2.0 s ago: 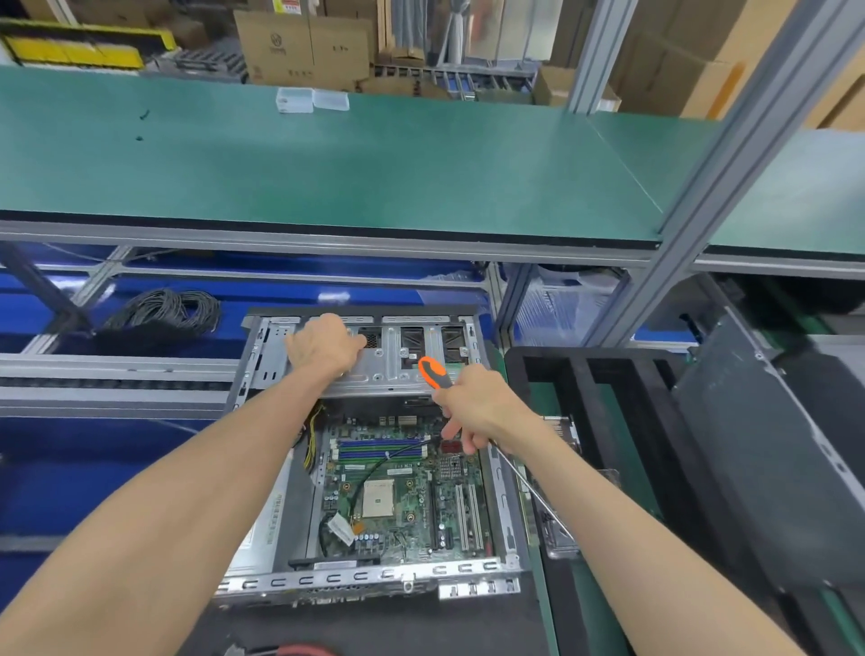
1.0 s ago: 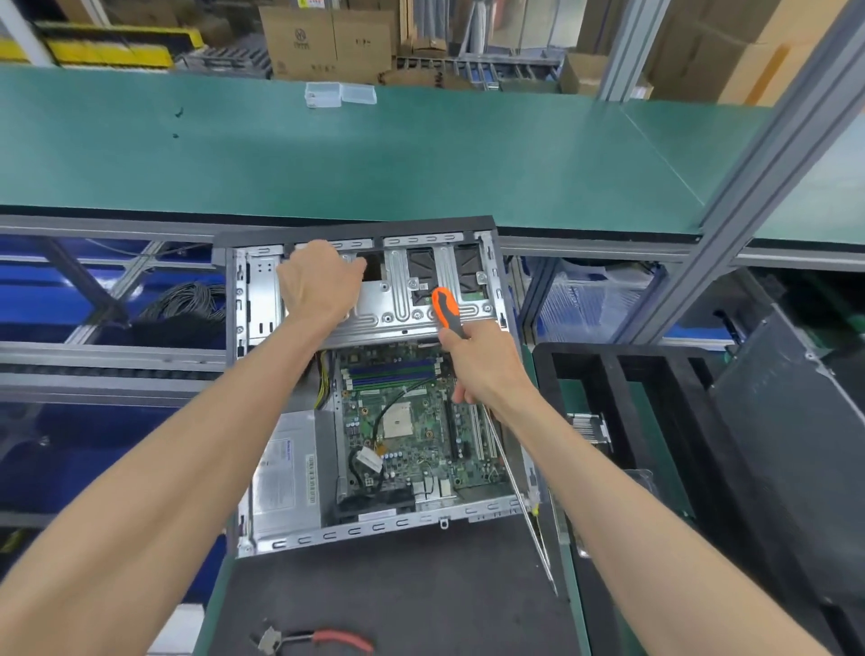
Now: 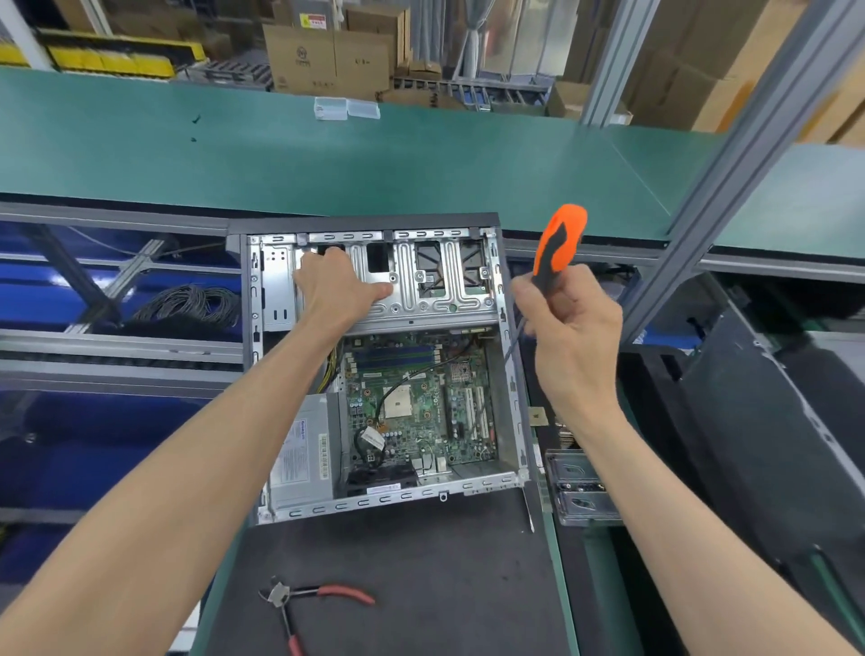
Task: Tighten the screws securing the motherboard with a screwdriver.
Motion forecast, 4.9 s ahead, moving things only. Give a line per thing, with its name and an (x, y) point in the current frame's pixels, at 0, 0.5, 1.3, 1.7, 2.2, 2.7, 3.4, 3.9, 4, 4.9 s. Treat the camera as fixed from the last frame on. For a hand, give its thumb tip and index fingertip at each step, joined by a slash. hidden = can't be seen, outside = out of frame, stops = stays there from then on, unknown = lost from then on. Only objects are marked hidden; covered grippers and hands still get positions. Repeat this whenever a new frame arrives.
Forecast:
orange and black handled screwdriver: (530, 308) (517, 457) (516, 469) (518, 473) (518, 476) (514, 471) (514, 475) (513, 473) (515, 472) (500, 482)
right hand: (521, 275)/(528, 296) (502, 463)/(534, 445) (525, 474)/(520, 471) (535, 489)/(531, 483) (532, 494)/(530, 483) (520, 479)/(532, 474) (518, 481)/(538, 478) (520, 483)/(541, 482) (519, 482)/(540, 481) (502, 486)/(510, 474)

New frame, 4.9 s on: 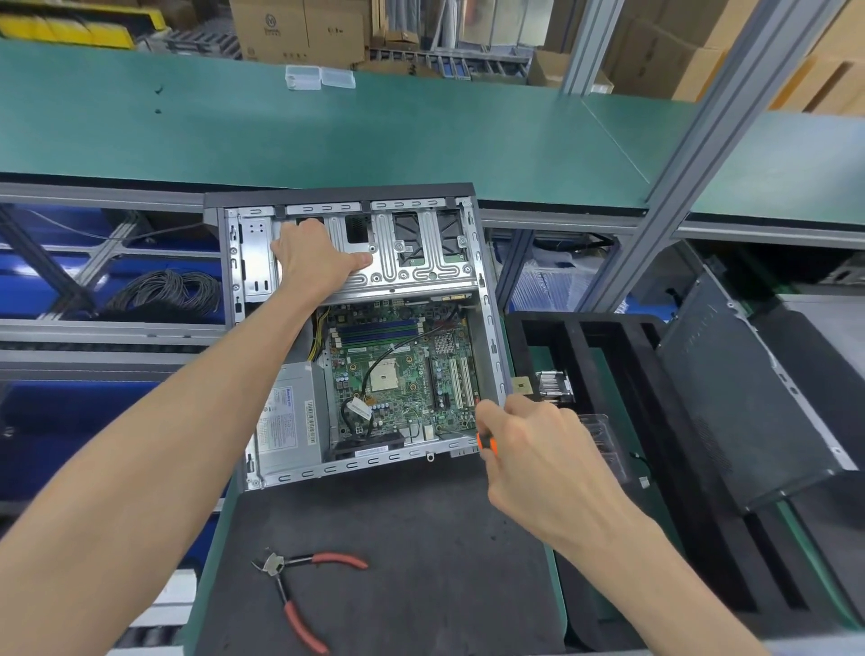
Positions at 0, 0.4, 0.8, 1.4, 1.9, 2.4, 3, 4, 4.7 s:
orange and black handled screwdriver: (482, 440) (481, 436) (488, 433) (482, 420) (484, 404) (488, 404) (489, 409) (498, 398) (505, 401)
right hand: (485, 443)/(492, 431) (511, 457)/(494, 456) (485, 432)/(495, 438) (506, 431)/(479, 418) (461, 409)/(488, 382) (466, 383)/(510, 385) (511, 430)/(488, 403) (477, 384)/(505, 386) (515, 398)/(513, 388)

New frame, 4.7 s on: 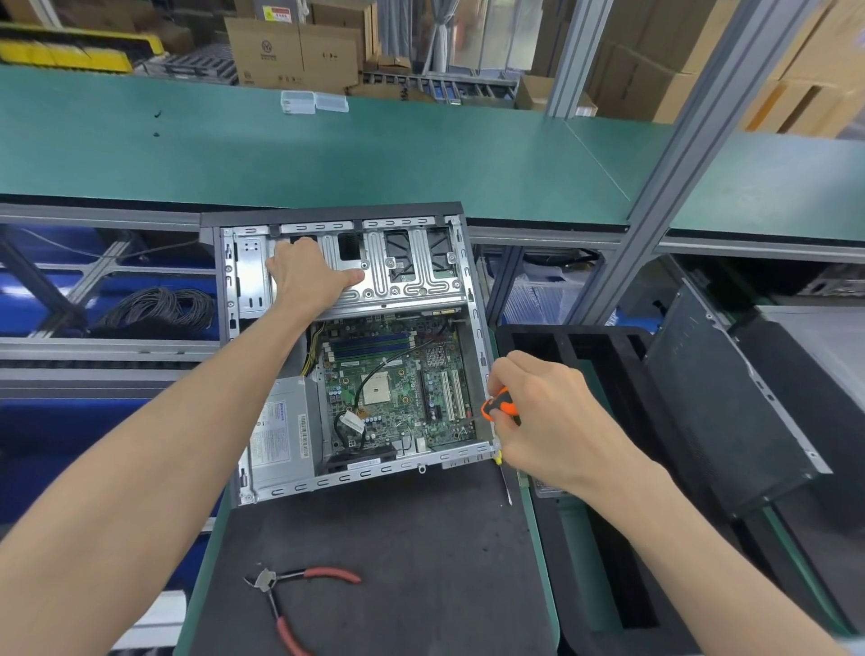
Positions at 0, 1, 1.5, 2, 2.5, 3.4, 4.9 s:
orange and black handled screwdriver: (491, 411) (504, 412) (509, 413) (509, 415) (510, 416) stops
right hand: (500, 408)/(498, 398) (512, 406)/(515, 401) (516, 402)/(524, 399) (516, 405)/(525, 403) (515, 407)/(524, 403) (518, 413)/(527, 411) (518, 418)/(525, 413)

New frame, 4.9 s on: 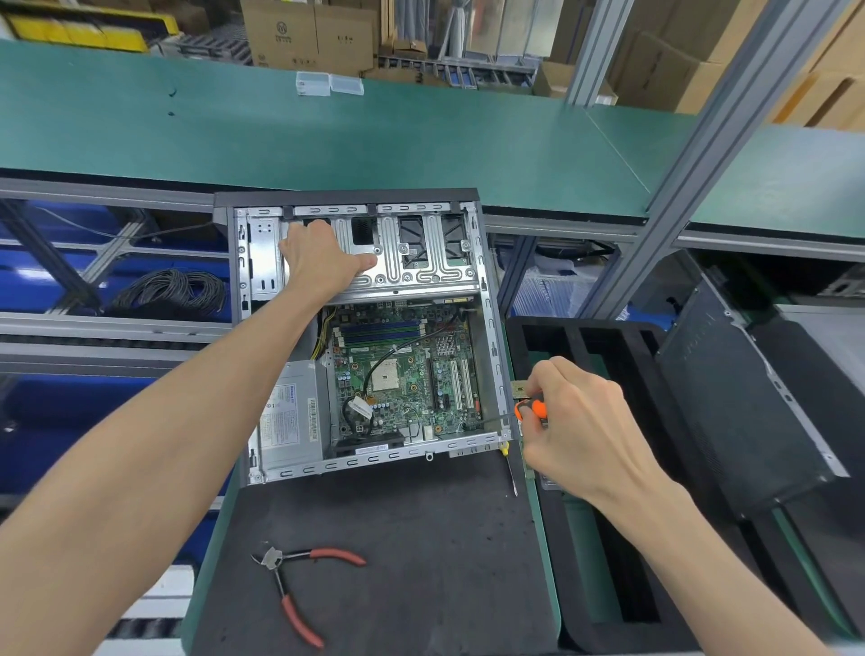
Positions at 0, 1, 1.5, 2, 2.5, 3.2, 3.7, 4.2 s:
orange and black handled screwdriver: (520, 411) (521, 411) (523, 412) (523, 414) (515, 425) (507, 417) (502, 414) (514, 408)
right hand: (531, 407)/(538, 402) (532, 409)/(540, 405) (532, 409)/(539, 404) (533, 411)/(539, 405) (526, 427)/(528, 421) (503, 434)/(508, 413) (479, 403)/(511, 385) (499, 383)/(527, 387)

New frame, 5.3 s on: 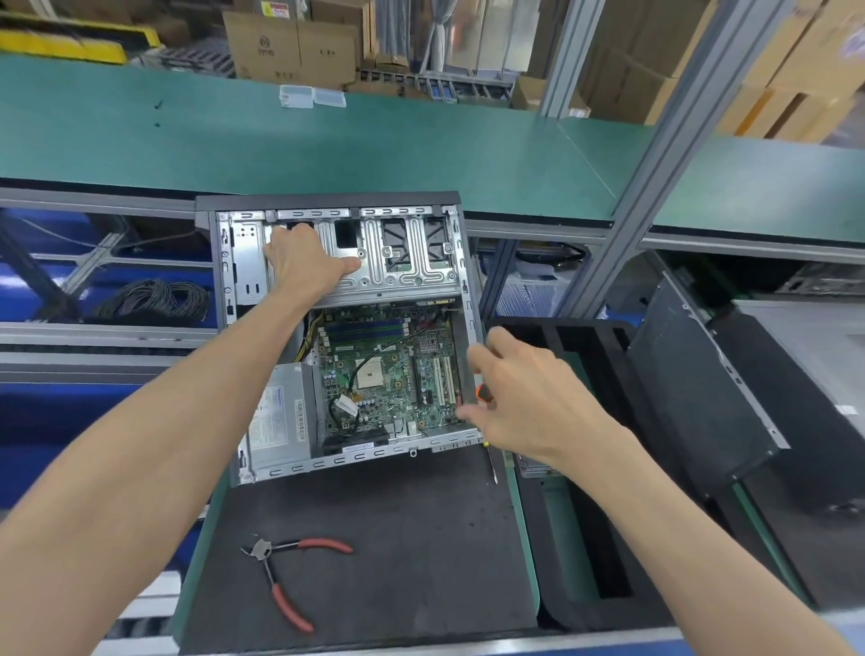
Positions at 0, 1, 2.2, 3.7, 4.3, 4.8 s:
orange and black handled screwdriver: (481, 396) (487, 386) (488, 377) (482, 366) (491, 376) (493, 375)
right hand: (469, 399)/(488, 381) (474, 370)/(493, 371) (469, 360)/(499, 360) (481, 350)/(495, 347) (492, 360)/(503, 360) (495, 356)/(505, 355)

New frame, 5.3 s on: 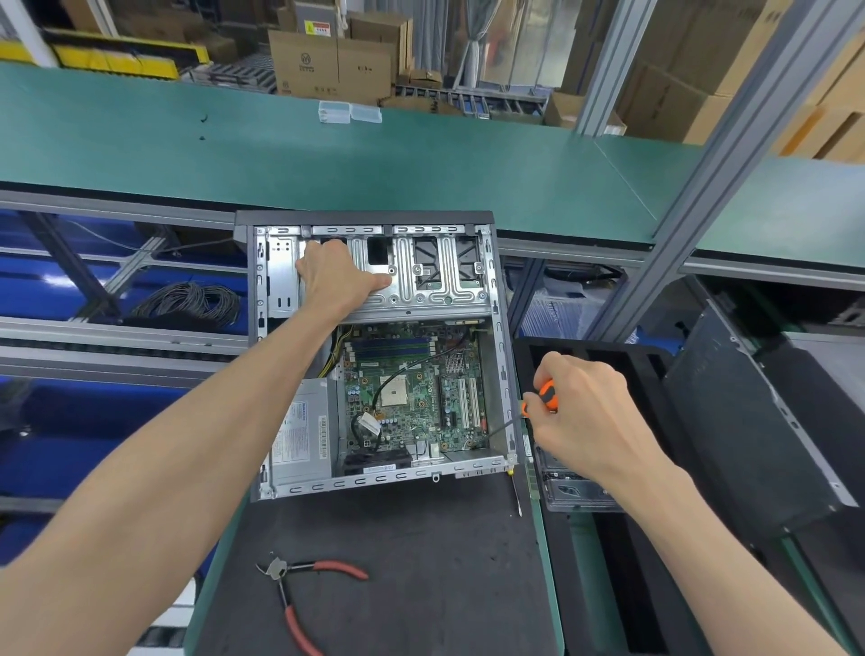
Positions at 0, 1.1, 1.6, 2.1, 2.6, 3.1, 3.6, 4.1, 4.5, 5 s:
orange and black handled screwdriver: (528, 408) (528, 401) (527, 394) (527, 404) (528, 392) (527, 402) (525, 380) (511, 331) (488, 303) (458, 295)
right hand: (528, 387)/(540, 391) (530, 379)/(543, 380) (530, 374)/(543, 376) (529, 384)/(542, 386) (532, 372)/(544, 372) (528, 380)/(539, 380) (530, 358)/(544, 360) (521, 307)/(538, 311) (495, 275)/(506, 280) (464, 267)/(473, 269)

